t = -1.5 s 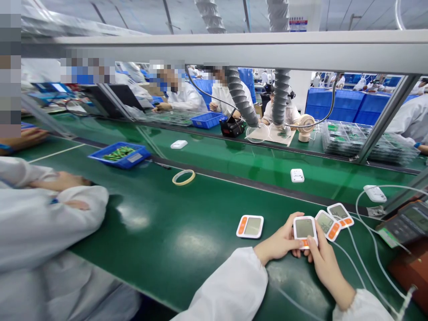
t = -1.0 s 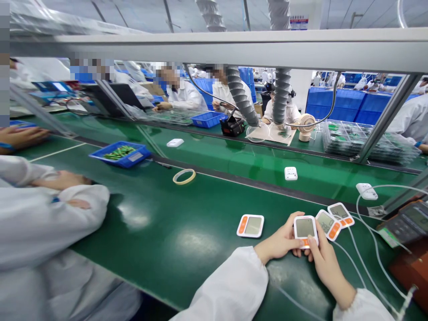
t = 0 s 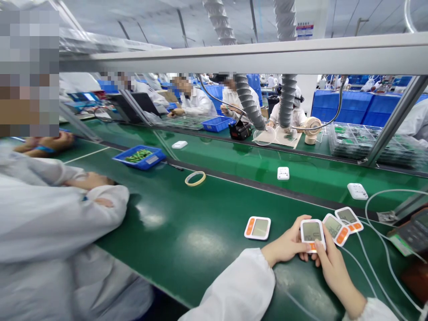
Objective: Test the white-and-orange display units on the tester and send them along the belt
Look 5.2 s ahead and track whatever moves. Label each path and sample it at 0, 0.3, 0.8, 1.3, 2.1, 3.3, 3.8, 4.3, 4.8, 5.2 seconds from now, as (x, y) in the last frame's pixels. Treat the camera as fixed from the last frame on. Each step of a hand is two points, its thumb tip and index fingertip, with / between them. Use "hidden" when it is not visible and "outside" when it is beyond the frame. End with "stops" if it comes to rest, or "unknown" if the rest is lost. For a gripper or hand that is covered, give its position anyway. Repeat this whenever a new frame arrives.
white-and-orange display unit: (312, 235) (313, 235) (312, 234) (312, 234) (311, 234) (305, 227) (302, 224) stops
white-and-orange display unit: (257, 228) (257, 228) (257, 228) (257, 228) (257, 228) (257, 228) (261, 224) (281, 227) (304, 243) (306, 244)
translucent air tube: (304, 309) (304, 309) (304, 309) (304, 309) (304, 309) (304, 309) (296, 293) (323, 241) (325, 259) hidden
left hand: (314, 249)/(311, 220) (315, 250)/(311, 220) (315, 248)/(310, 220) (315, 245)/(311, 220) (315, 245)/(310, 220) (304, 226)/(304, 214) (268, 224)/(263, 212) (281, 225)/(282, 211) (298, 241)/(306, 229) (303, 243)/(312, 230)
right hand: (317, 240)/(319, 225) (317, 241)/(320, 225) (317, 240)/(317, 226) (317, 240)/(317, 225) (314, 242)/(315, 226) (312, 242)/(316, 226) (284, 318)/(285, 278) (311, 254)/(304, 241) (317, 246)/(315, 246) (315, 254)/(312, 256)

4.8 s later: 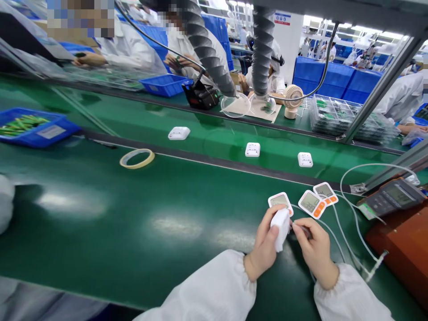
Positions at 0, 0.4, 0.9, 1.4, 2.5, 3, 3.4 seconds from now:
translucent air tube: (312, 274) hidden hidden hidden (307, 279) (305, 282) (306, 285)
left hand: (275, 226)/(284, 210) (281, 227)/(290, 212) (279, 228)/(288, 210) (284, 233)/(291, 213) (282, 231)/(291, 212) (277, 236)/(291, 214) (277, 243)/(290, 215)
right hand: (295, 226)/(292, 226) (292, 235)/(289, 238) (292, 234)/(289, 237) (291, 236)/(288, 241) (291, 235)/(288, 241) (291, 238)/(289, 245) (291, 241)/(291, 247)

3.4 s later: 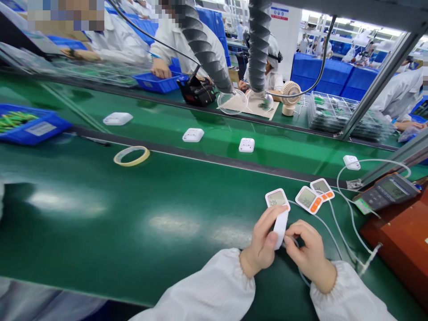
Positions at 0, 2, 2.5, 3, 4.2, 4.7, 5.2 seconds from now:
white-and-orange display unit: (281, 228) (310, 234) (310, 234) (298, 236) (289, 234) stops
translucent air tube: (303, 278) outside outside outside (316, 308) stops

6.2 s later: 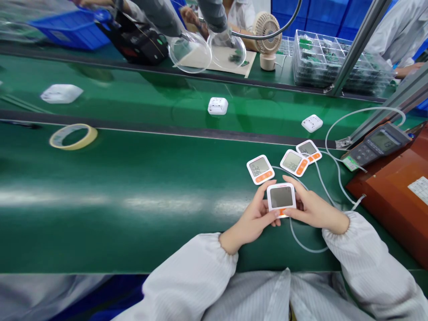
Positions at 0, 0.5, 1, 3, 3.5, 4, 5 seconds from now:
left hand: (281, 212)/(275, 182) (280, 211)/(274, 182) (268, 200)/(272, 186) unknown
right hand: (285, 211)/(283, 178) (284, 211)/(283, 177) (284, 204)/(282, 182) outside outside outside outside

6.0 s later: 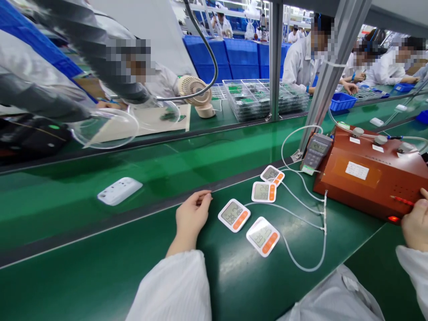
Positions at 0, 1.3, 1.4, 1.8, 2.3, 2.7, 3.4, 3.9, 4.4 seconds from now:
white-and-orange display unit: (234, 215) (242, 214) (248, 216) (251, 217) (253, 209) (224, 199) (227, 200) stops
white-and-orange display unit: (263, 236) (263, 236) (263, 236) (263, 236) (263, 236) (263, 236) (260, 223) (247, 207) (210, 197)
translucent air tube: (286, 210) (259, 200) (258, 200) (254, 203) (249, 206) (245, 209) (246, 203) stops
translucent air tube: (306, 269) (306, 269) (306, 269) (306, 269) (306, 269) (306, 269) (295, 257) (293, 234) (289, 260)
left hand: (209, 195)/(210, 193) (244, 204)/(234, 196) (251, 206)/(242, 195) (251, 208)/(247, 193) (258, 215)/(254, 195) (234, 202)/(219, 186) (231, 203)/(226, 194) (248, 212)/(249, 208) (215, 203)/(214, 199)
right hand: (422, 201)/(424, 187) (263, 205)/(253, 201) (260, 208)/(247, 202) (260, 208)/(253, 210) (262, 205)/(260, 206) (255, 223)/(249, 206) (254, 220)/(257, 217) (258, 212)/(253, 209) (257, 221)/(252, 218)

